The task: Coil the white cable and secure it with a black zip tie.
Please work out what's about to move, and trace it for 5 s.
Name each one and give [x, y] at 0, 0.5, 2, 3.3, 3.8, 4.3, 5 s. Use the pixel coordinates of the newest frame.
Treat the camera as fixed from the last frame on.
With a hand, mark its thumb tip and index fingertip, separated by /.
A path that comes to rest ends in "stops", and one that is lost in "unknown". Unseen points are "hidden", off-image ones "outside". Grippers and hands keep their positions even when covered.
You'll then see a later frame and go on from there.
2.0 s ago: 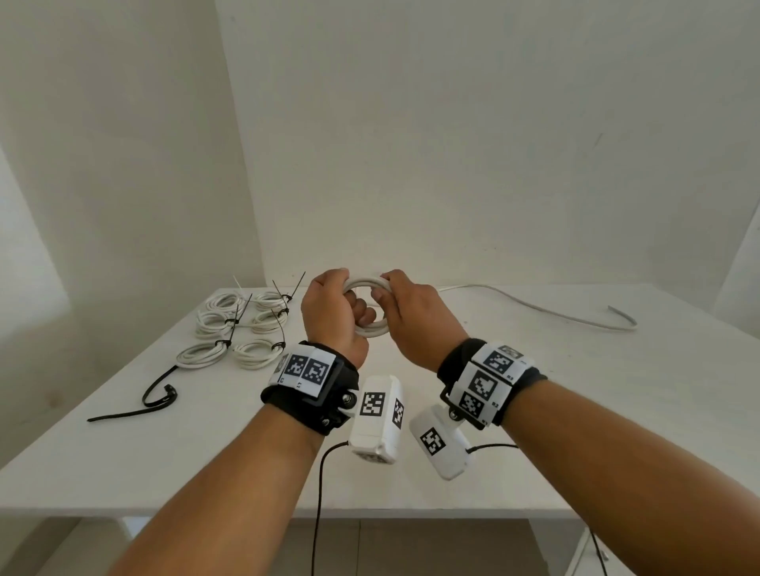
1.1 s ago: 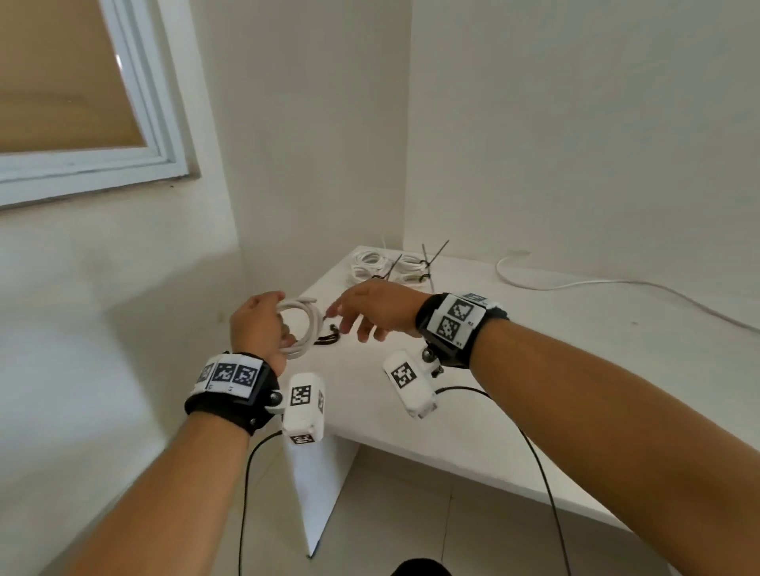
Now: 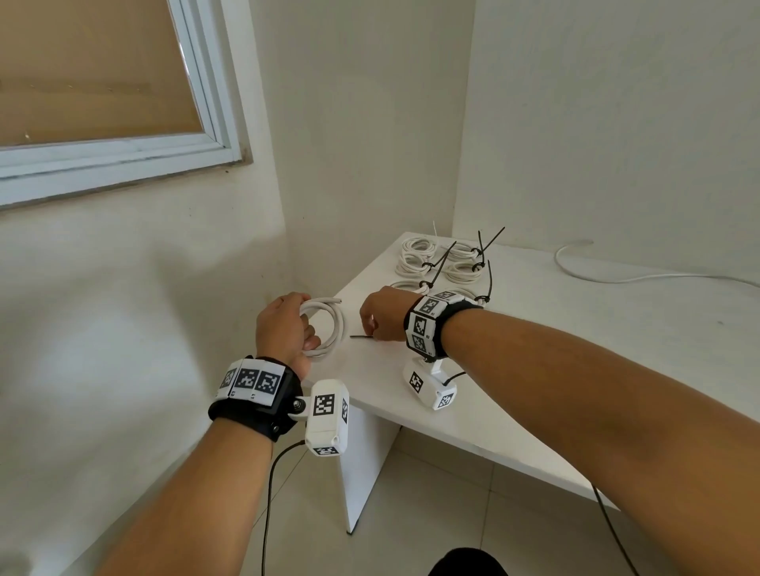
white cable: [323, 327] [341, 320] [639, 336] [636, 345] [628, 338] [633, 340] [633, 334]
black zip tie: [362, 336] [384, 326] [654, 294] [683, 306] [672, 326] [683, 327] [671, 317]
left hand: [304, 305]/[309, 303] [323, 296]/[327, 297] [634, 301]/[647, 309] [651, 302]/[655, 311] [629, 300]/[634, 309] [644, 300]/[644, 309] [647, 295]/[649, 304]
right hand: [380, 329]/[373, 334] [385, 308]/[388, 308] [667, 300]/[643, 292] [680, 290]/[682, 299] [669, 299]/[664, 308] [676, 299]/[670, 314] [668, 288]/[664, 304]

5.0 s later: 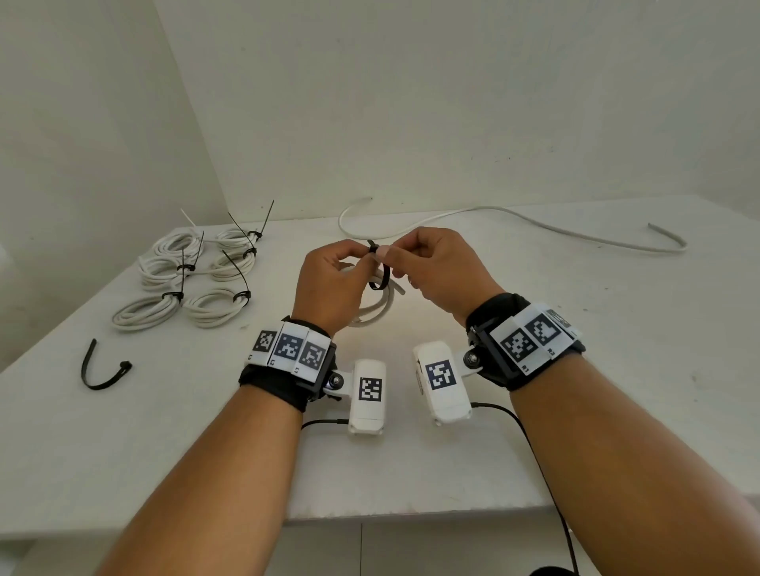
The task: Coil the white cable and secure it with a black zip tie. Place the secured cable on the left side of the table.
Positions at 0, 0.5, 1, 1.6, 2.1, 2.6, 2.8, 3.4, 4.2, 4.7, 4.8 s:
white cable: [373, 298] [402, 312] [409, 309] [411, 310] [395, 303] [329, 270] [322, 242] [300, 239] hidden hidden hidden
black zip tie: [381, 276] [409, 271] [411, 259] [419, 259] [399, 255] [313, 233] [312, 201] [307, 220] stops
left hand: [375, 252]/[379, 261] [403, 264]/[416, 272] [397, 264]/[407, 277] [421, 289]/[413, 283] [402, 275]/[395, 275] [305, 253]/[321, 240] [306, 221]/[324, 214] [301, 233]/[292, 231] [353, 235]/[364, 235] [382, 195]/[382, 199] [383, 202]/[387, 202]
right hand: [383, 240]/[390, 257] [416, 236]/[411, 249] [412, 232]/[404, 255] [415, 241]/[411, 261] [398, 247]/[395, 266] [381, 280]/[445, 256] [381, 283]/[437, 264] [380, 285]/[444, 250] stops

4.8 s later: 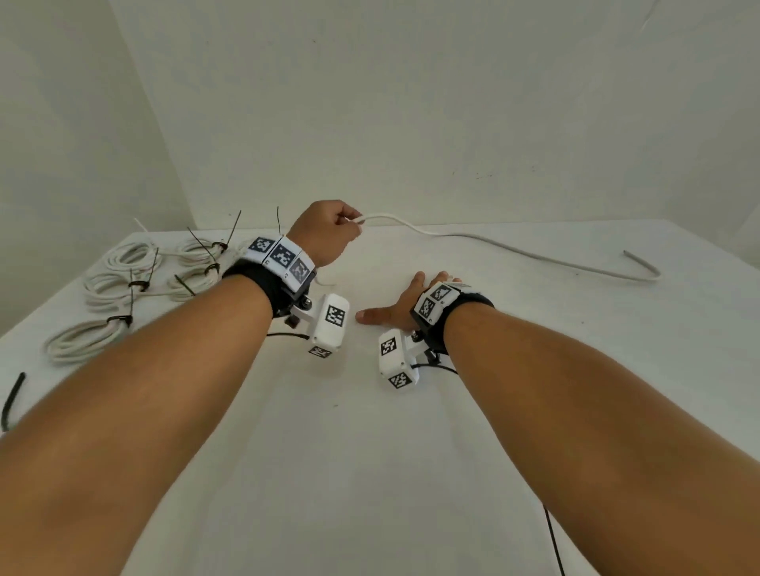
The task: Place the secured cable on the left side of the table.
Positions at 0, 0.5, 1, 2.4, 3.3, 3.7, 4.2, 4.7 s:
white cable: [493, 241] [500, 264] [418, 208] [392, 309] [399, 271] [378, 303] [385, 319] [395, 294]
left hand: [358, 224]/[363, 223] [367, 274]/[371, 289] [370, 267]/[372, 310] [361, 264]/[361, 297] [373, 254]/[370, 306] [333, 235]/[345, 265] [368, 265]/[369, 303] [392, 287]/[382, 322]
right hand: [354, 318]/[421, 276] [394, 266]/[392, 247] [425, 194]/[417, 214] [381, 317]/[380, 330] [402, 270]/[395, 291] [381, 312]/[375, 341] [381, 331]/[376, 341] [388, 304]/[399, 298]

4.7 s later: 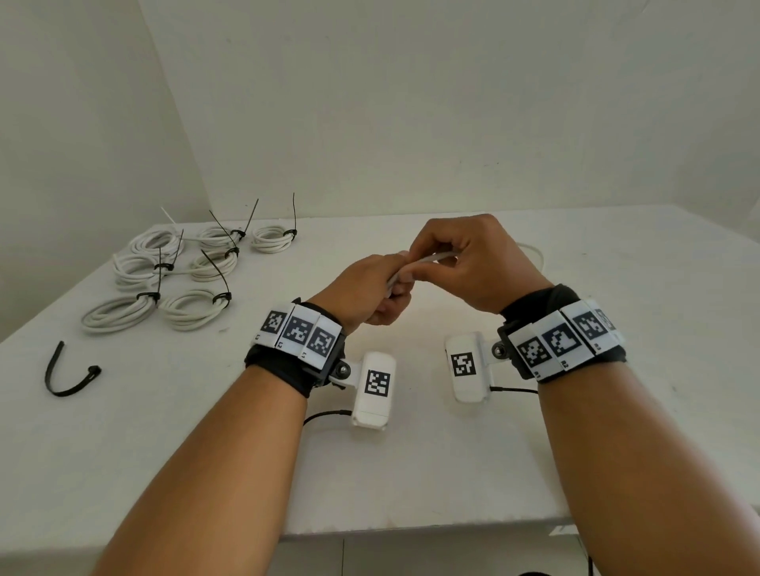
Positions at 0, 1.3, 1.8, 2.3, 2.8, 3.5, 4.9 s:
white cable: [406, 268] [366, 288] [393, 283] [409, 241] [409, 275] [352, 243] [386, 267]
left hand: [404, 255]/[396, 284] [366, 225]/[364, 260] [393, 251]/[388, 285] [399, 233]/[376, 275] [401, 247]/[371, 281] [322, 183]/[344, 215] [368, 211]/[355, 273]
right hand: [401, 267]/[412, 262] [384, 297]/[379, 305] [393, 289]/[395, 296] [420, 237]/[418, 233] [424, 227]/[420, 229] [376, 271]/[376, 295] [397, 258]/[384, 234]

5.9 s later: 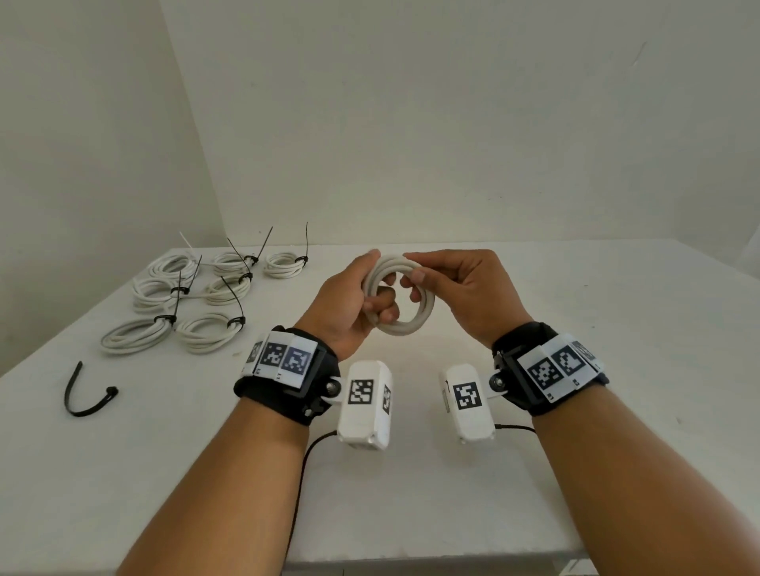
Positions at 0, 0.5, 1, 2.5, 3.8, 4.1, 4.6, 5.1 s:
white cable: [399, 295] [355, 324] [65, 358] [373, 322] [370, 319] [369, 319] [388, 341] [387, 337]
black zip tie: [77, 412] [77, 412] hidden [409, 301] [360, 313] [358, 310] [391, 308] [396, 308]
left hand: [373, 253]/[387, 283] [348, 279]/[365, 287] [34, 307]/[43, 322] [370, 278]/[367, 287] [358, 287]/[353, 301] [359, 290]/[357, 302] [385, 299]/[385, 313] [402, 291]/[407, 302]
right hand: [414, 271]/[405, 261] [361, 298]/[350, 290] [149, 353]/[162, 362] [418, 290]/[415, 292] [372, 352]/[371, 329] [370, 348]/[363, 336] [392, 285]/[389, 285] [400, 282]/[402, 286]

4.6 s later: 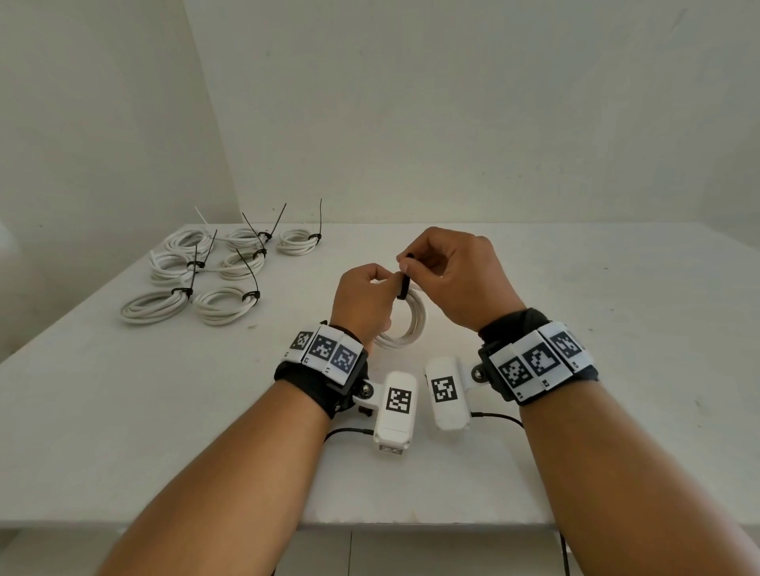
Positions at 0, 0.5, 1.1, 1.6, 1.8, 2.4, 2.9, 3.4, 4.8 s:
white cable: [401, 317] [401, 313] [385, 306] [385, 308] [386, 309] [390, 301] [390, 301] [409, 316] [411, 302]
black zip tie: [405, 284] [410, 284] [395, 287] [400, 293] [403, 295] [407, 286] [406, 276] [427, 279] [419, 266]
left hand: [399, 275]/[399, 289] [417, 267]/[423, 278] [387, 262]/[385, 275] [391, 266]/[388, 278] [395, 268]/[393, 280] [401, 263]/[405, 262] [406, 267]/[409, 268] [414, 269]/[424, 282] [423, 282]/[422, 277]
right hand: [407, 260]/[404, 260] [416, 257]/[417, 262] [401, 259]/[406, 256] [410, 267]/[402, 264] [414, 269]/[404, 266] [410, 269]/[413, 268] [408, 267]/[424, 258] [449, 237]/[437, 253] [442, 241]/[426, 265]

